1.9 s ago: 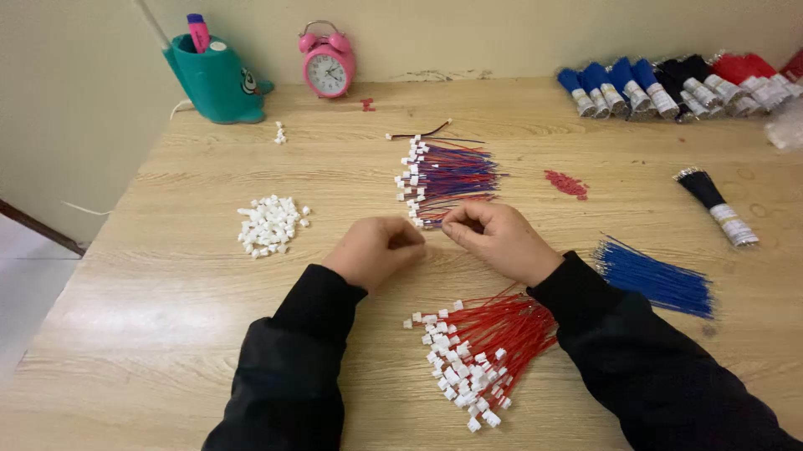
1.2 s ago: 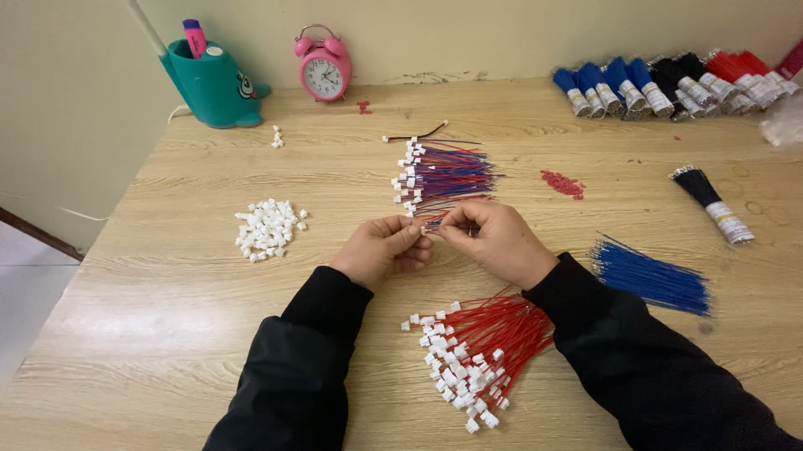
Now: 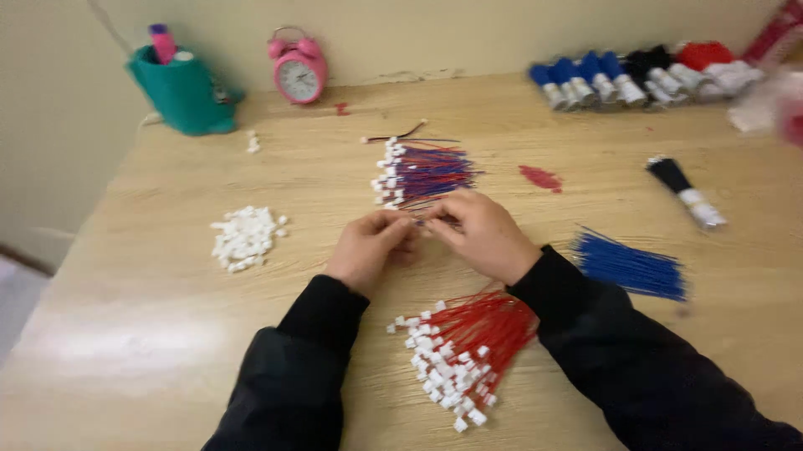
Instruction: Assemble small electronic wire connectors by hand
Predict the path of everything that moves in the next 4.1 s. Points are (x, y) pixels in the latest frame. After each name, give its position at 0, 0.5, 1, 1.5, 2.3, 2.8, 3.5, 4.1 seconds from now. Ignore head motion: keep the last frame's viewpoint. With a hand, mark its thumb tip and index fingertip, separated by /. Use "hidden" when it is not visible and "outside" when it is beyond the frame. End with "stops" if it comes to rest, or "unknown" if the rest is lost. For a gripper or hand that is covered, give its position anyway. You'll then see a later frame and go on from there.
single blue wire: (424, 223) (439, 230) (447, 233) (447, 233) hidden hidden hidden hidden
small bunch of blue wires: hidden (620, 252) (602, 256) (615, 232) (776, 245) (673, 230) (458, 204) (451, 221)
left hand: (408, 222)/(408, 218) (402, 225)/(403, 205) (624, 383)/(613, 285) (668, 358)/(625, 266) (586, 291)/(575, 228) (413, 304)/(417, 288) (418, 244)/(422, 234) (424, 223)/(425, 222)
right hand: (428, 225)/(425, 219) (623, 255)/(624, 235) (606, 266)/(614, 258) (625, 245)/(626, 246) (754, 248)/(744, 240) (650, 240)/(630, 239) (445, 214)/(450, 228) (435, 230)/(445, 245)

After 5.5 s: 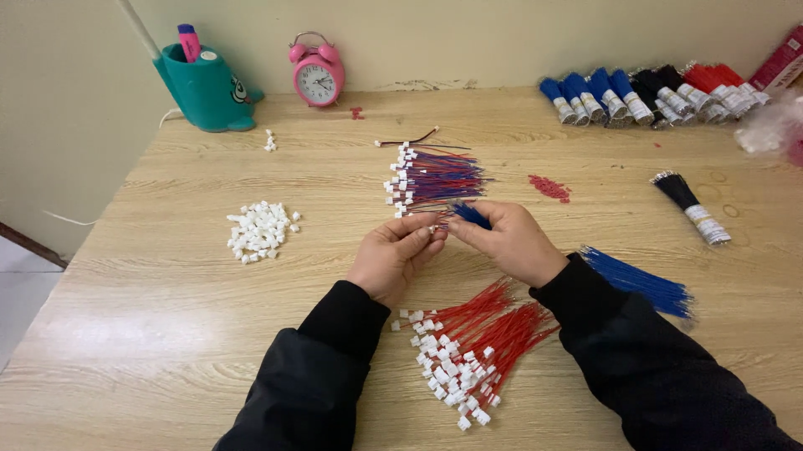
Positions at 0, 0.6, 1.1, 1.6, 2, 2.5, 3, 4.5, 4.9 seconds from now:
small bunch of blue wires: (472, 215) (471, 218) (467, 224) (490, 192) (458, 227) (456, 236) (466, 224) (473, 220) (473, 220)
white connector with red wire: (397, 326) (397, 326) (397, 326) (397, 326) (397, 326) (396, 311) (443, 234) (432, 231) (434, 230)
left hand: (430, 232)/(435, 216) (430, 233)/(429, 215) (431, 232)/(428, 216) (417, 219)/(413, 207) (415, 329)/(418, 297) (387, 317)/(391, 301) (438, 236)/(441, 227) (427, 234)/(432, 219) (429, 236)/(431, 221)
right hand: (448, 223)/(448, 224) (441, 218)/(446, 230) (447, 232)/(447, 227) (471, 190)/(467, 202) (445, 228)/(444, 246) (443, 235)/(450, 254) (443, 224)/(461, 246) (448, 230)/(449, 232) (452, 233)/(450, 232)

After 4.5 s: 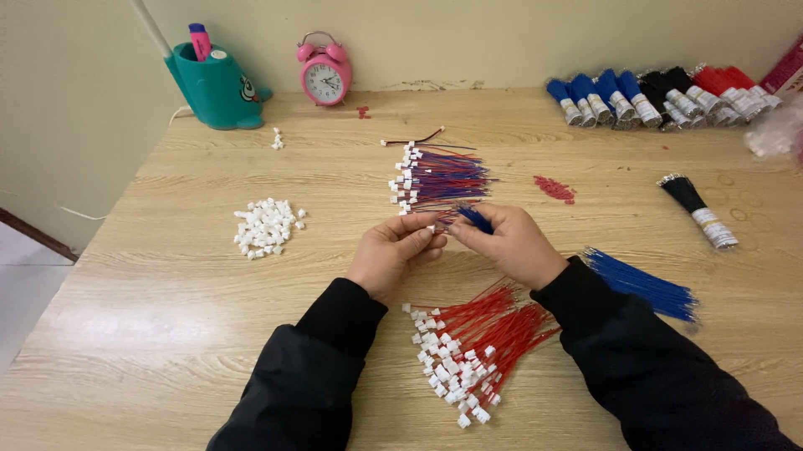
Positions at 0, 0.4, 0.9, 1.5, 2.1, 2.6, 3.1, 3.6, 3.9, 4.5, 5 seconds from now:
small bunch of blue wires: (476, 219) (476, 219) (477, 219) (469, 223) (484, 193) (459, 226) (467, 221) (472, 218) (464, 227) (466, 246) (456, 220)
white connector with red wire: (408, 307) (408, 307) (408, 307) (408, 307) (408, 307) (425, 257) (448, 245) (444, 241) (429, 226) (395, 189) (413, 225)
left hand: (430, 233)/(435, 218) (431, 234)/(434, 219) (433, 234)/(436, 219) (439, 233)/(442, 219) (407, 316)/(413, 291) (399, 249)/(407, 236) (435, 233)/(434, 224) (424, 226)/(430, 216) (422, 225)/(425, 213) (390, 183)/(391, 191) (407, 226)/(403, 239)
right hand: (451, 228)/(451, 231) (454, 232)/(453, 231) (454, 231)/(454, 228) (448, 227)/(451, 224) (476, 198)/(469, 213) (456, 234)/(449, 243) (448, 230)/(450, 234) (453, 228)/(452, 227) (449, 228)/(443, 234) (454, 254)/(454, 245) (433, 224)/(440, 228)

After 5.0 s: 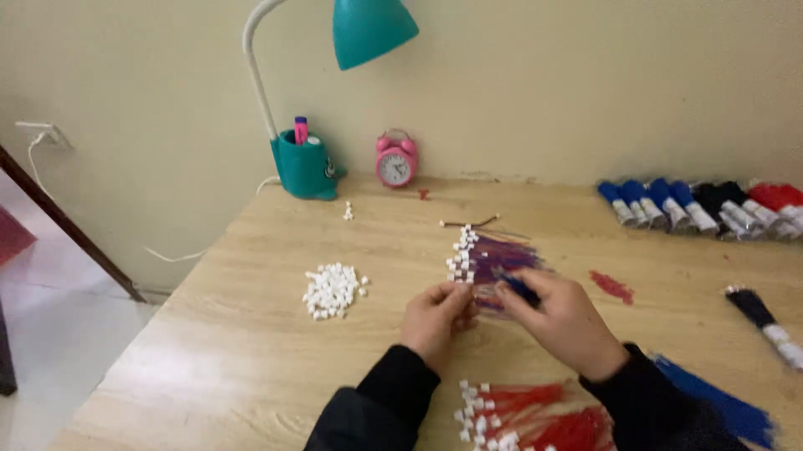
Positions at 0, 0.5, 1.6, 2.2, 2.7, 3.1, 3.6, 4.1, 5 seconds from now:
small bunch of blue wires: (519, 288) (511, 286) (507, 281) (509, 283) (506, 284) (503, 281) (503, 284) (504, 288) (553, 255)
white connector with red wire: (474, 288) (476, 287) (477, 284) (478, 286) (480, 285) (479, 284) (482, 282) (482, 284) (473, 310)
left hand: (467, 288)/(463, 300) (467, 275)/(475, 281) (468, 275)/(475, 278) (468, 275)/(475, 279) (468, 278)/(474, 279) (468, 278)/(475, 280) (471, 279)/(475, 282) (474, 281)/(476, 284) (487, 359)/(482, 336)
right hand: (498, 290)/(502, 294) (497, 293)/(496, 294) (494, 287)/(500, 287) (498, 290)/(500, 290) (494, 293)/(499, 292) (496, 288)/(502, 291) (492, 292)/(497, 291) (489, 293)/(494, 294) (546, 255)/(529, 260)

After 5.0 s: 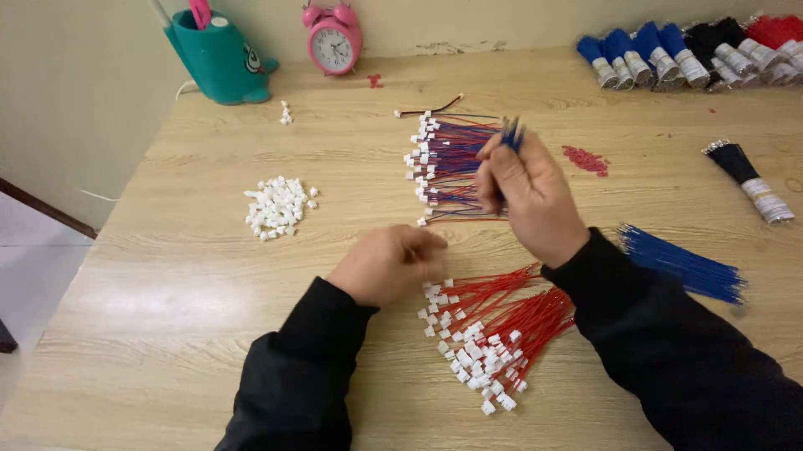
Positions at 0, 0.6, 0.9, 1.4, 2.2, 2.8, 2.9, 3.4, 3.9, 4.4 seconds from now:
small bunch of blue wires: (509, 144) (472, 182) (460, 186) (462, 223) (483, 183) (485, 181) (488, 177) (487, 182) stops
white connector with red wire: hidden (454, 282) (458, 251) (450, 262) (462, 188) (453, 191) stops
white connector with red wire: hidden hidden (449, 270) (434, 258) stops
left hand: (446, 272)/(441, 248) (455, 287)/(454, 276) (447, 262)/(457, 250) (449, 268)/(463, 258) (454, 192)/(454, 183) (447, 191)/(450, 191) (445, 191)/(448, 191) (441, 198)/(446, 185) stops
right hand: (500, 145)/(482, 154) (471, 194)/(460, 204) (461, 198)/(465, 213) (463, 217)/(457, 235) (480, 190)/(483, 213) (461, 188)/(469, 201) (469, 188)/(474, 195) (472, 191)/(473, 187) (470, 194)/(467, 194) (471, 195)/(473, 195)

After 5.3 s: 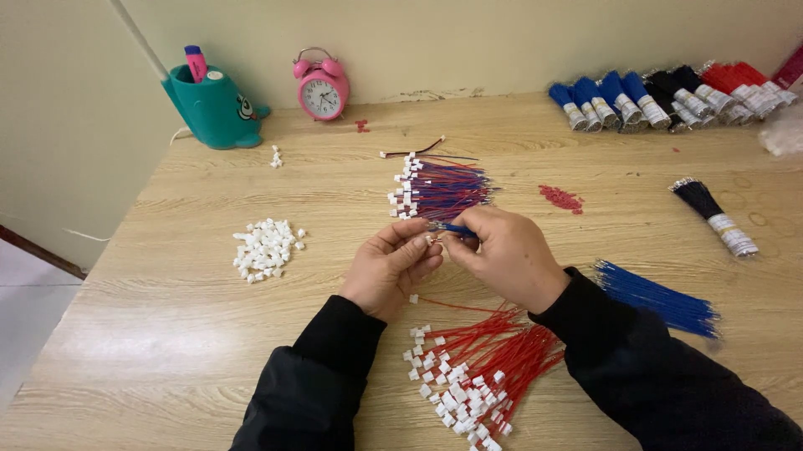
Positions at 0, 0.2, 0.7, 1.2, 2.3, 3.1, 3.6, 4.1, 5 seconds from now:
small bunch of blue wires: (459, 231) (460, 231) (456, 234) (477, 206) (463, 220) (454, 237) (463, 228) stops
white connector with red wire: (419, 299) (419, 299) (419, 299) (419, 299) (419, 299) (437, 248) (436, 243) (426, 240) (429, 243)
left hand: (423, 240)/(425, 226) (424, 241)/(427, 226) (427, 242)/(427, 228) (421, 236)/(419, 222) (408, 255)/(407, 245) (435, 248)/(432, 239) (427, 241)/(431, 238) (422, 243)/(425, 226) (426, 249)/(424, 230)
right hand: (447, 239)/(453, 239) (448, 241)/(453, 241) (446, 245)/(451, 240) (465, 206)/(462, 214) (457, 222)/(453, 236) (444, 240)/(444, 250) (444, 239)/(441, 230) (442, 237)/(442, 240) (448, 242)/(449, 243)

